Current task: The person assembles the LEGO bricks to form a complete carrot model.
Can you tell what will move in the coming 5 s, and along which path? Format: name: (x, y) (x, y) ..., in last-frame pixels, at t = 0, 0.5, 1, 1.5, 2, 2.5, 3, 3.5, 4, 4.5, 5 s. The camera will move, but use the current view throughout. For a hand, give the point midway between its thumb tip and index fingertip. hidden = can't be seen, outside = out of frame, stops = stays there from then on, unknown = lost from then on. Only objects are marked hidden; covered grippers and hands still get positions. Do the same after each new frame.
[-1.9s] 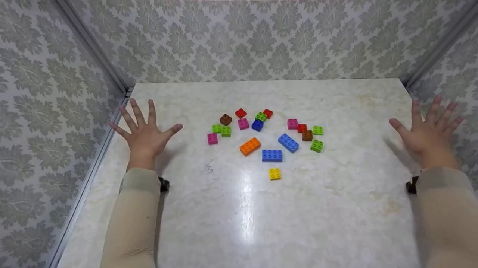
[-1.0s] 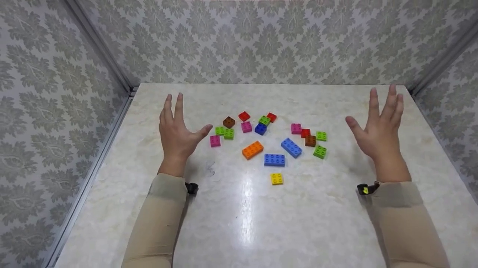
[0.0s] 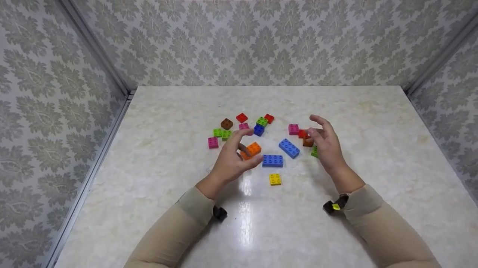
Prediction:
long light blue brick: (273, 161) (273, 161) (273, 161) (273, 161) (273, 160) (274, 158) (274, 161) (272, 170) (273, 173) stops
left hand: (255, 141) (261, 152) (266, 171) (268, 178) (268, 179) (267, 177) (266, 173) stops
right hand: (305, 120) (293, 130) (283, 143) (276, 154) (275, 160) (277, 159) (276, 161) (274, 170) (274, 173) stops

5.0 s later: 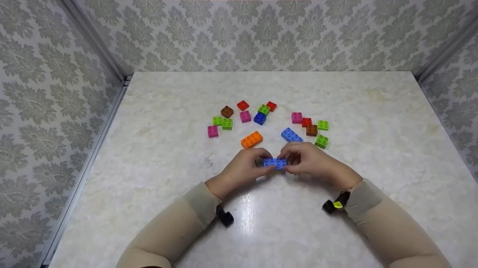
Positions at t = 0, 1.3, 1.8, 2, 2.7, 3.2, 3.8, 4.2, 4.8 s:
long orange brick: (252, 139) (252, 139) (252, 139) (252, 139) (252, 139) (252, 140) (257, 141) (260, 146) (264, 150)
left hand: (270, 163) (270, 165) (271, 165) (270, 164) (249, 140) (246, 141) (250, 142) (256, 146) (259, 149)
right hand: (277, 163) (277, 163) (276, 164) (276, 163) (276, 153) stops

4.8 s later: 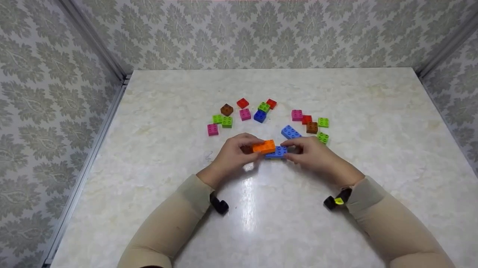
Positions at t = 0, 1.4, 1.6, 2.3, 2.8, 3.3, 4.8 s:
right hand: (277, 151) (277, 150) (277, 150) (277, 149) (282, 141) (289, 138) (284, 138)

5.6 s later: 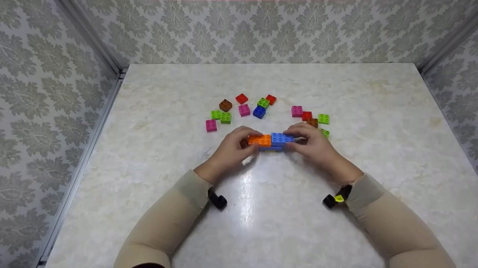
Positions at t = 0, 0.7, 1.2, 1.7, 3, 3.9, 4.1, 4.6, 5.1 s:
small pink square brick: (211, 126) (211, 126) (211, 126) (211, 126) (211, 125) (221, 118) (230, 122) (248, 132) (251, 136)
left hand: (257, 140) (257, 139) (257, 139) (257, 140) (211, 122) (221, 117) (230, 119) (248, 131) (252, 136)

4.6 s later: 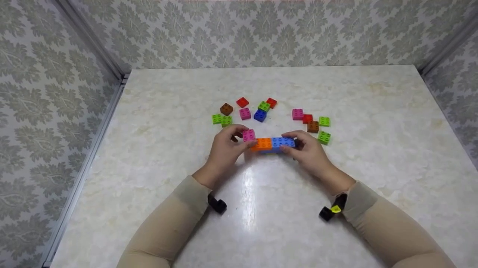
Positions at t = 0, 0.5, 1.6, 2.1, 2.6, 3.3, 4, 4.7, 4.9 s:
right hand: (277, 140) (277, 140) (277, 140) (278, 140) (277, 140) (276, 140) (277, 140) (295, 127) (307, 119)

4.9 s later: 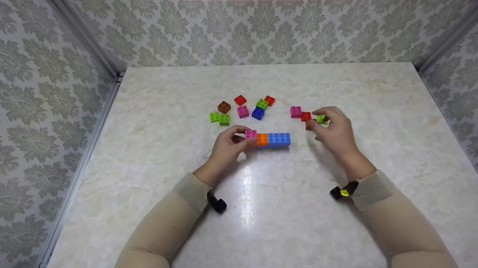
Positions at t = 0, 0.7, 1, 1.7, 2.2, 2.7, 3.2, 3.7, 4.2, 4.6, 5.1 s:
small lime green square brick: (318, 137) (322, 135) (320, 136) (302, 122) (294, 128) (288, 133) stops
left hand: (250, 133) (250, 133) (250, 133) (250, 133) (250, 133) (251, 133) (251, 133) (250, 133) (250, 133) (244, 123) (241, 109)
right hand: (306, 117) (316, 135) (313, 137) (297, 122) (289, 128) (284, 134) (281, 134) stops

